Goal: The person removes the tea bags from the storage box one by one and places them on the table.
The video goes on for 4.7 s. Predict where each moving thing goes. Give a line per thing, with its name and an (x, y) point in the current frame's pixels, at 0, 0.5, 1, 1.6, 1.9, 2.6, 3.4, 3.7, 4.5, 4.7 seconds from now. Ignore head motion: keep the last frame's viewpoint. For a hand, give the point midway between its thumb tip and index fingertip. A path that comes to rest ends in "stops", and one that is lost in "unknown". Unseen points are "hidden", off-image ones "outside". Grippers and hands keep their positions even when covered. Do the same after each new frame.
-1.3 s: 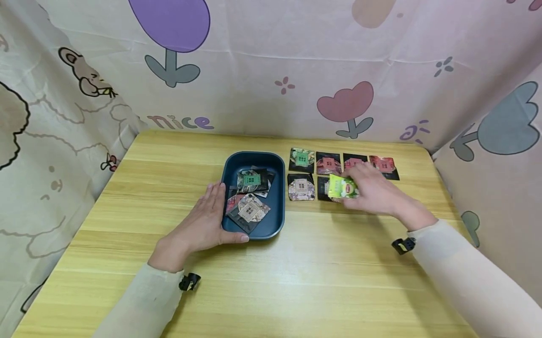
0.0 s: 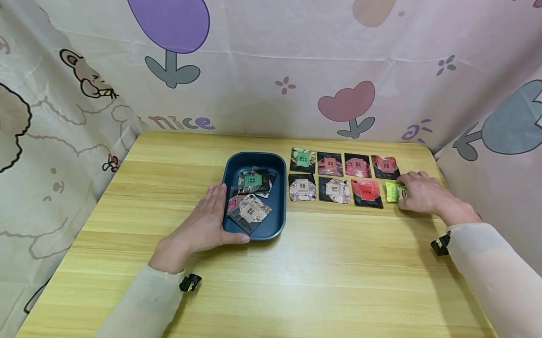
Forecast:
green and black tea bag: (254, 180) (254, 180) (254, 180) (254, 180) (250, 180) (249, 180) (249, 182) (249, 181) (263, 175) (271, 175)
right hand: (397, 192) (394, 192) (362, 177) (271, 167) (247, 177) (244, 180) (245, 183) (245, 183) (259, 176) (267, 177)

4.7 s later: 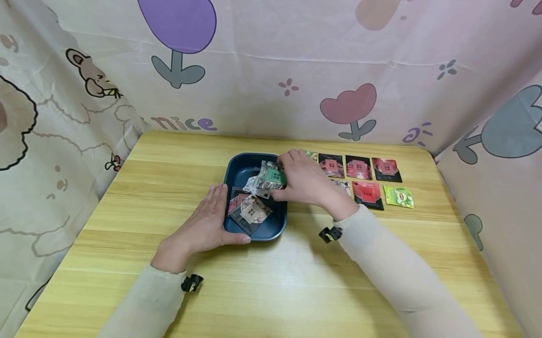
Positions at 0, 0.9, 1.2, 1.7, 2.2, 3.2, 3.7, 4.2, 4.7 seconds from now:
green and black tea bag: (273, 176) (305, 213) (302, 220) (302, 221) (302, 223) (302, 230) stops
right hand: (269, 177) (303, 215) (297, 221) (298, 222) (295, 208) (241, 207) stops

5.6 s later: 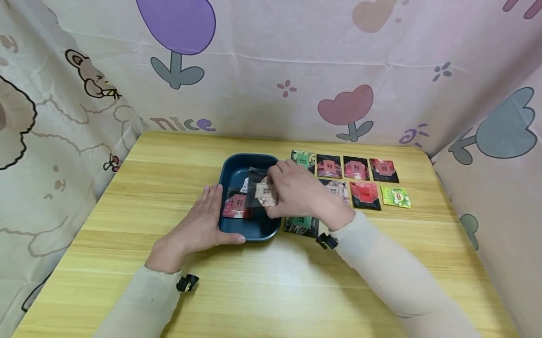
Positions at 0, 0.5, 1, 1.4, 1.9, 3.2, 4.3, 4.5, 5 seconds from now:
beige and black tea bag: (263, 191) (300, 201) (329, 211) (340, 216) (339, 223) (338, 223) hidden hidden (347, 215)
right hand: (264, 196) (300, 203) (328, 214) (341, 218) (339, 224) (331, 216) (254, 180) (250, 182) (247, 185)

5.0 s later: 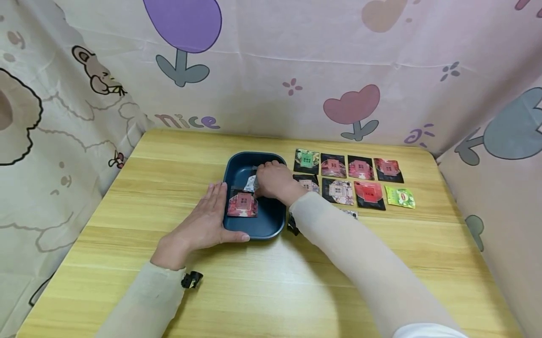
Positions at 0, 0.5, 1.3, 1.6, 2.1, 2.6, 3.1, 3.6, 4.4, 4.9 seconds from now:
white and black tea bag: (252, 183) (251, 183) (251, 184) (250, 185) (250, 186) (250, 187) (250, 186) (252, 186) (319, 191) (365, 211)
right hand: (251, 184) (250, 185) (248, 186) (246, 185) (248, 189) (249, 185) (248, 187) (249, 187) (316, 192) (363, 213)

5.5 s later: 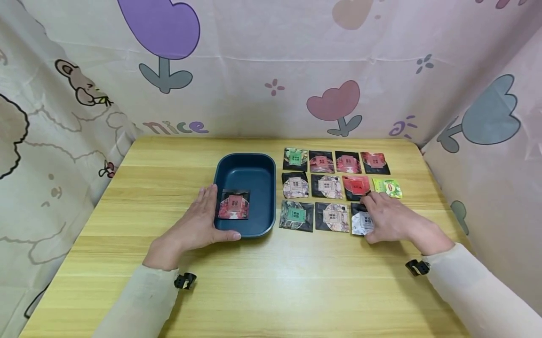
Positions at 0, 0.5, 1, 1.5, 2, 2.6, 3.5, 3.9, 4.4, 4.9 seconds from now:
red and black tea bag: (234, 205) (234, 205) (234, 205) (234, 205) (230, 206) (230, 207) (234, 200) (247, 193) (295, 192) (355, 201)
right hand: (361, 221) (358, 219) (313, 191) (235, 195) (227, 206) (226, 209) (231, 199) (245, 192) (292, 192) (353, 201)

